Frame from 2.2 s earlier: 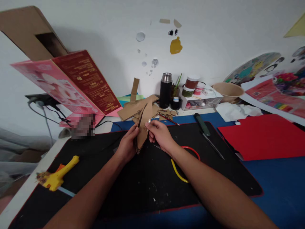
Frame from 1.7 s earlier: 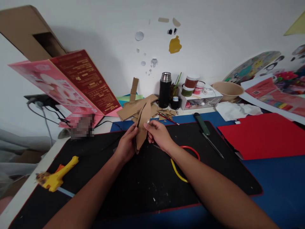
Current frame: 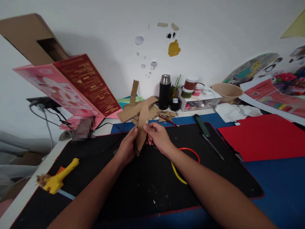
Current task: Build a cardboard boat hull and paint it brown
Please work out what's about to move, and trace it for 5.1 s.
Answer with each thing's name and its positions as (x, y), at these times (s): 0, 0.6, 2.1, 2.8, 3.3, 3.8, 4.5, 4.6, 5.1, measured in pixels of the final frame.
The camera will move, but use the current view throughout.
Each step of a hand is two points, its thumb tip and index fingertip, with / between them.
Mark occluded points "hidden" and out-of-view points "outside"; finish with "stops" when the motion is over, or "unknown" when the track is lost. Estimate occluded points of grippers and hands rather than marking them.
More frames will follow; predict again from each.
cardboard boat hull: (137, 137) (136, 134) (144, 135) (141, 126) (140, 127) (141, 130) (133, 124) stops
leaf-shaped cardboard strip: (142, 127) (140, 129) (140, 129) (146, 128) (145, 128) (145, 130) (127, 124) stops
left hand: (140, 128)/(143, 126) (144, 131)/(143, 126) (144, 131)/(143, 128) (147, 136)/(144, 127) (147, 135)/(145, 128) (148, 136)/(146, 128) (132, 126)/(133, 127) (132, 126)/(134, 127) (130, 125)/(131, 127)
right hand: (143, 125)/(146, 130) (141, 129)/(144, 132) (146, 120)/(149, 128) (155, 114)/(156, 123) (154, 114)/(152, 122) (153, 115)/(153, 121) (134, 143)/(139, 146) (135, 145)/(140, 146) (132, 143)/(137, 148)

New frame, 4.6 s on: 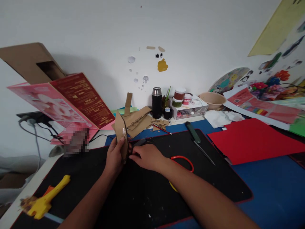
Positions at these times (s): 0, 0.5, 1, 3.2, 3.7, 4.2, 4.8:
cardboard boat hull: (126, 135) (124, 135) (126, 135) (134, 143) (132, 144) (133, 141) (134, 139)
leaf-shaped cardboard strip: (121, 135) (119, 135) (121, 135) (138, 141) (138, 142) (138, 140) (139, 139)
left hand: (126, 137)/(128, 138) (124, 136)/(125, 138) (124, 137)/(127, 138) (140, 144)/(141, 140) (141, 145)/(141, 139) (141, 144)/(139, 138) (137, 142)/(139, 138)
right hand: (129, 156)/(134, 157) (126, 154)/(131, 159) (138, 158)/(141, 160) (141, 129)/(146, 132) stops

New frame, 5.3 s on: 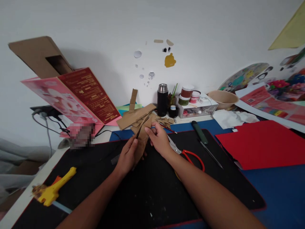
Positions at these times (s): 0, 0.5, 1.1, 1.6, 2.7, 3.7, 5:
cardboard boat hull: (138, 137) (139, 137) (138, 139) (136, 143) (137, 142) (134, 139) (135, 157)
leaf-shaped cardboard strip: (142, 138) (144, 139) (143, 139) (140, 139) (140, 139) (140, 136) (135, 143)
left hand: (139, 138)/(143, 135) (142, 140)/(142, 135) (149, 147)/(144, 135) (148, 143)/(142, 138) (145, 145)/(142, 140) (145, 145)/(141, 139) (145, 146)/(143, 145)
right hand: (145, 128)/(148, 129) (146, 128)/(149, 130) (145, 128)/(149, 131) (145, 128)/(143, 126) (150, 136)/(146, 129) (140, 134)/(144, 131) (138, 135)/(136, 135)

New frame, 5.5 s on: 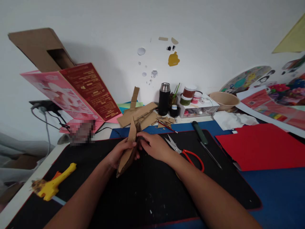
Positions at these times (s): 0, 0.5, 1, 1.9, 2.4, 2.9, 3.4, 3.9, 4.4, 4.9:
cardboard boat hull: (131, 155) (131, 154) (135, 158) (140, 159) (141, 166) (141, 166) (139, 169) (137, 165) (138, 154) (135, 148)
leaf-shaped cardboard strip: (130, 142) (131, 142) (136, 143) hidden hidden hidden hidden (130, 164) (144, 147) (140, 150)
left hand: (137, 144)/(138, 141) (138, 144)/(139, 141) (144, 146)/(142, 138) (144, 139)/(148, 140) (143, 136)/(146, 135) (140, 136)/(144, 134) (143, 138)/(146, 139) (140, 137)/(145, 139) (141, 140)/(140, 133) (142, 140)/(138, 132)
right hand: (141, 141)/(133, 136) (142, 139)/(135, 138) (143, 132)/(141, 131) (143, 131)/(147, 130) (139, 136)/(142, 135) (139, 136)/(142, 135) (138, 134)/(144, 135) (142, 129)/(145, 135) (144, 127)/(145, 131) (142, 129)/(142, 134)

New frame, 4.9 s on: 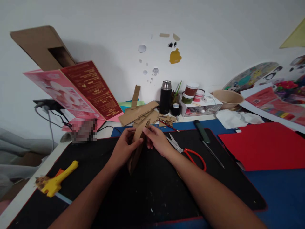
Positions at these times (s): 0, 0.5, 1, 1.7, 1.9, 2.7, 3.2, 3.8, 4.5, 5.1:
cardboard boat hull: (136, 146) (136, 147) (138, 136) (138, 137) (137, 137) (134, 144) (135, 145) (135, 148) stops
leaf-shaped cardboard strip: (141, 149) (140, 150) (140, 150) (139, 153) (138, 153) (143, 148) (146, 139) (146, 128) (135, 129) (129, 127)
left hand: (143, 138)/(139, 131) (142, 136)/(139, 131) (141, 135)/(140, 131) (140, 134)/(140, 131) (139, 133)/(138, 130) (134, 132)/(134, 128) (129, 129)/(137, 131) (129, 129)/(128, 129) (115, 124)/(116, 126) (103, 121)/(110, 123)
right hand: (142, 128)/(143, 132) (142, 128)/(144, 132) (140, 131)/(143, 132) (138, 133)/(140, 134) (138, 133)/(141, 136) (143, 128)/(146, 133) (152, 120)/(152, 124) (156, 117)/(153, 122) (145, 125)/(143, 125) (145, 125)/(148, 133)

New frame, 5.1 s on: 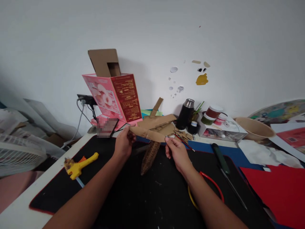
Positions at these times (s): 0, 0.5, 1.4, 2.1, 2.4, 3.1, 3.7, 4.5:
cardboard boat hull: (151, 155) (151, 155) (151, 155) (150, 147) stops
leaf-shaped cardboard strip: (150, 134) (154, 134) (165, 138) (157, 147) stops
left hand: (130, 124)/(133, 127) (137, 128)/(136, 134) (149, 136)/(152, 145) (151, 147)/(148, 149) (152, 145)/(148, 146) (154, 146)/(152, 142) (154, 143)/(155, 149) (155, 140)/(157, 151)
right hand: (165, 137)/(165, 144) (166, 136)/(167, 144) (167, 135)/(169, 149) (155, 144)/(160, 154) (155, 144)/(161, 154) (157, 143)/(162, 153) (159, 142)/(163, 152) (156, 144)/(161, 153)

